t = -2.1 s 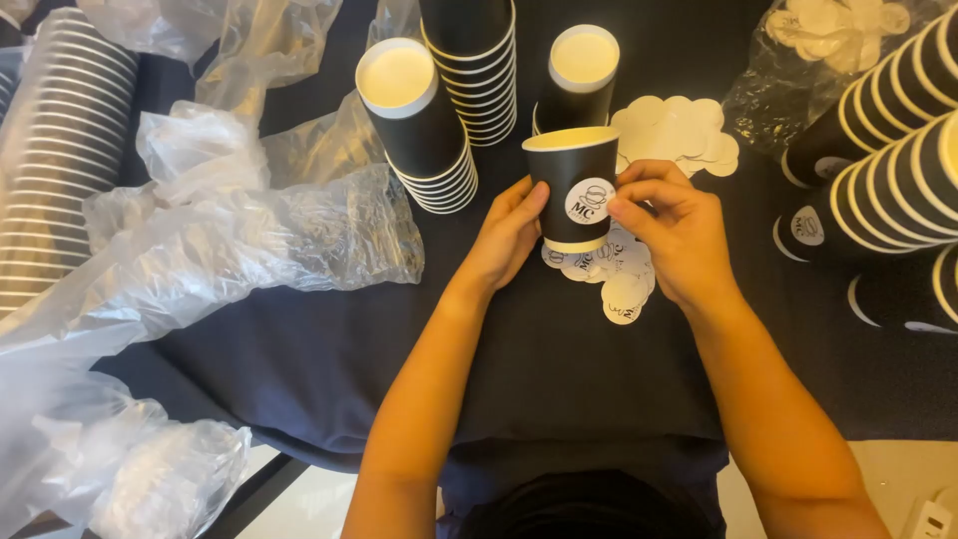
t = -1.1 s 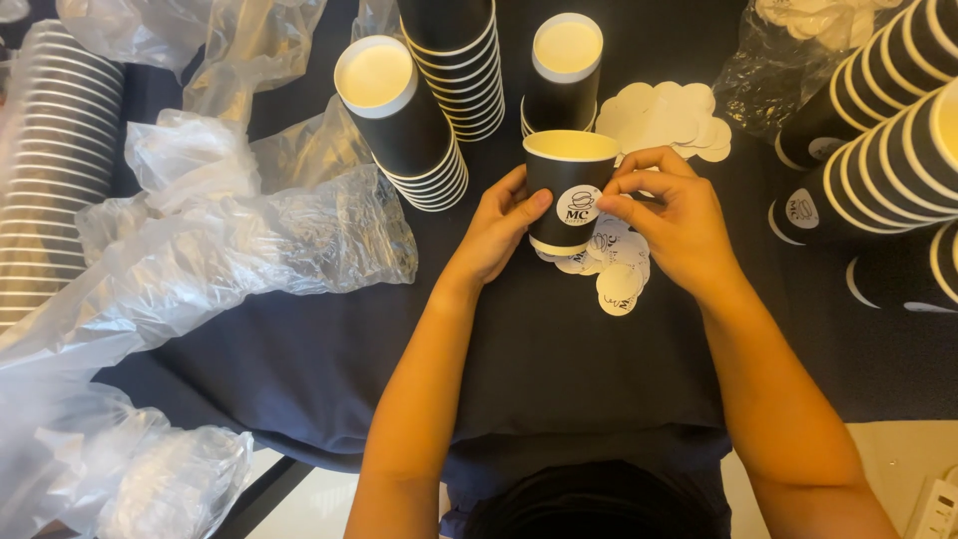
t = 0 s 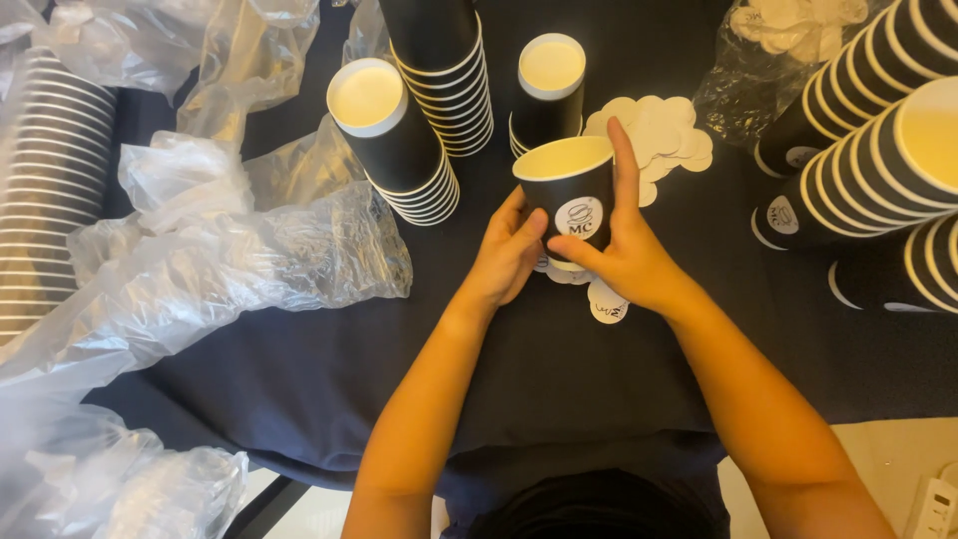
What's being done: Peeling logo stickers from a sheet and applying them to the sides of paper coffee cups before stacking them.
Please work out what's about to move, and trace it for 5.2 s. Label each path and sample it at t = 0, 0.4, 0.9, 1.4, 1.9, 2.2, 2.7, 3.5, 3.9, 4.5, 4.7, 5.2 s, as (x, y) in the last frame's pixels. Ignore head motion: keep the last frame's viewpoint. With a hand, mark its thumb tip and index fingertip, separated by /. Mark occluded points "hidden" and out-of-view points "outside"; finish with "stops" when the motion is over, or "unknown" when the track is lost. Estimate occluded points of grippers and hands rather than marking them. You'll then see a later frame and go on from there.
black paper cup: (569, 198) (590, 200) outside (939, 133) stops
black paper cup: (548, 87) (548, 87) (548, 87) (548, 87) (538, 95) (533, 141) (547, 172) (549, 177) (546, 172) (624, 67) (619, 79) (620, 116)
short stack of black paper cups: (522, 147) (522, 147) (522, 147) (522, 147) (522, 147) (510, 218) (526, 252) (514, 253) (515, 246) (525, 175) (511, 158) (502, 145)
left hand: (549, 207)/(556, 169) (573, 245)/(562, 179) (566, 229)/(564, 192) (560, 223)/(555, 184) (545, 207)/(505, 152) (562, 216)/(482, 138) (579, 252)/(546, 190) (571, 254)/(544, 202) (567, 257)/(546, 206) (552, 215)/(494, 151) (540, 196)/(473, 148) (534, 195)/(520, 182)
right hand: (552, 240)/(615, 120) (583, 249)/(625, 161) outside unknown

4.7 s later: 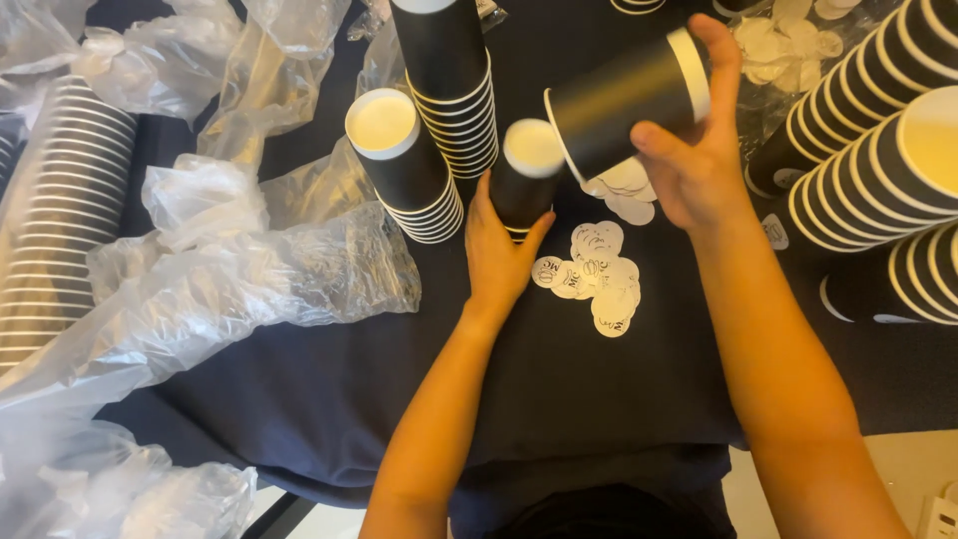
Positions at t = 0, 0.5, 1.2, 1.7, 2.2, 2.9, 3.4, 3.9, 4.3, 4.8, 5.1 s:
black paper cup: (626, 105) (625, 138) (547, 211) (535, 204) stops
short stack of black paper cups: (525, 177) (518, 164) (526, 135) stops
round white MC logo sticker: hidden hidden hidden hidden (604, 238) (576, 215) (581, 219) stops
left hand: (549, 213)/(486, 169) (544, 212)/(531, 200) (556, 251)/(520, 186) (566, 223)/(484, 160) (582, 240)/(587, 229) (586, 237)/(584, 226) (581, 241)/(587, 234) stops
right hand: (635, 131)/(693, 27) (659, 164)/(654, 121) (609, 279)/(613, 255) (629, 246)/(630, 239) (618, 246)/(621, 227) (593, 233)/(592, 223) (591, 241)/(591, 232) (591, 240)/(592, 233) stops

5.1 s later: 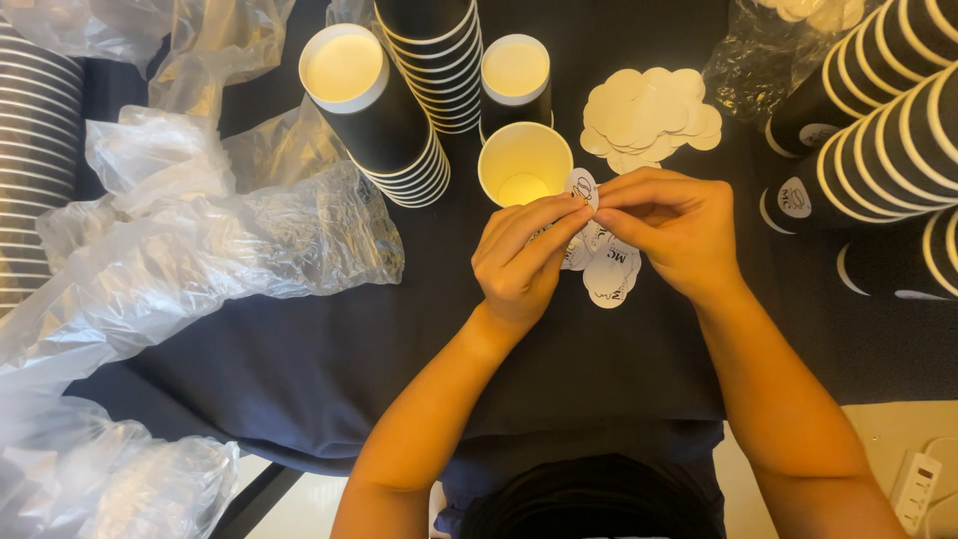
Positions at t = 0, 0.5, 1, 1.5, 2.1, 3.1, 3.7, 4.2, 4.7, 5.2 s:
black paper cup: (525, 169) (525, 169) (525, 169) (525, 169) (525, 169) (525, 169) (525, 169) (530, 168) (535, 177) (543, 195)
round white MC logo sticker: (581, 190) (579, 189) (581, 188) (578, 189) (577, 189) (587, 193) (581, 195) (622, 151) (621, 140) (614, 147)
left hand: (578, 216)/(589, 209) (574, 213)/(586, 206) (579, 215)/(589, 207) (582, 211)/(586, 203) (581, 212)/(588, 204) (567, 201)/(564, 198) (564, 210)/(557, 215) (571, 198)/(467, 134) (549, 194)/(542, 162) (544, 236)/(542, 160)
right hand: (594, 214)/(598, 204) (592, 212)/(593, 201) (594, 209)/(599, 203) (594, 206)/(597, 197) (591, 210)/(598, 197) (607, 190)/(610, 189) (603, 191)/(606, 185) (625, 168)/(631, 140) (630, 159)/(638, 132) (614, 158)/(635, 130)

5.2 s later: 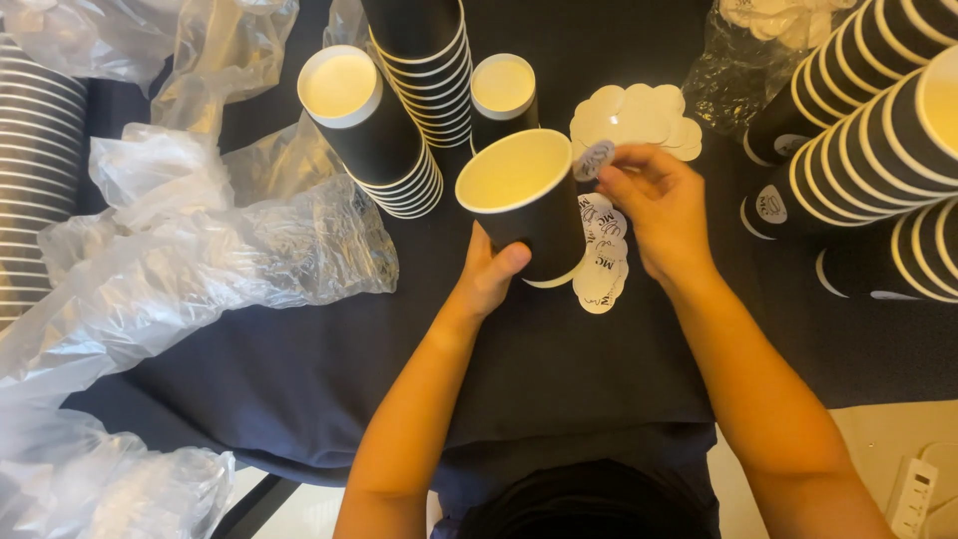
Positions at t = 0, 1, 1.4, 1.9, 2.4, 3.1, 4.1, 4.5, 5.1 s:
black paper cup: (527, 207) (548, 200) (546, 201) (544, 199) (542, 199) (555, 208) (564, 187) outside outside
round white MC logo sticker: (594, 160) (558, 214) (558, 213) (556, 211) (554, 212) (564, 233) (590, 224) hidden hidden
left hand: (530, 246)/(527, 174) (517, 187)/(544, 172) (519, 190)/(543, 171) (516, 190)/(540, 169) (513, 192)/(534, 168) (532, 203)/(548, 175) (536, 210)/(525, 157) (553, 206)/(541, 164) (540, 205)/(534, 173)
right hand: (595, 171)/(614, 144) (576, 209)/(584, 210) (575, 208)/(584, 209) (573, 208)/(580, 209) (571, 209)/(579, 209) (565, 205)/(603, 202) (570, 238)/(611, 116) outside (603, 202)/(614, 174)

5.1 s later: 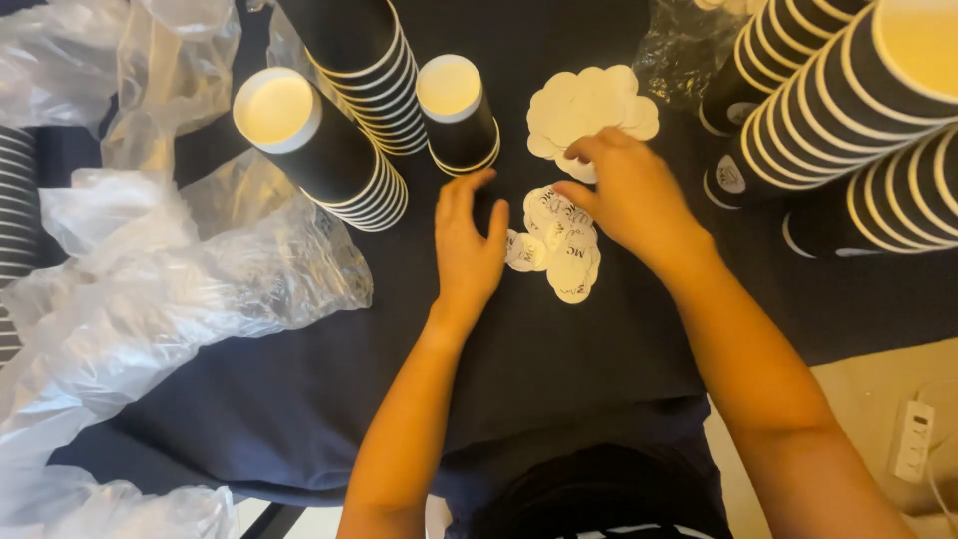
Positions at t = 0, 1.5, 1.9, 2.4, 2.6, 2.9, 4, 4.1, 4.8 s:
left hand: (501, 203)/(491, 172) (507, 198)/(502, 186) (509, 198)/(506, 184) (511, 198)/(506, 185) (511, 201)/(509, 187) (513, 203)/(510, 189) (510, 206)/(506, 193) (511, 206)/(507, 193) (518, 200)/(514, 189)
right hand: (562, 193)/(570, 164) (525, 186)/(528, 174) (515, 191)/(515, 179) stops

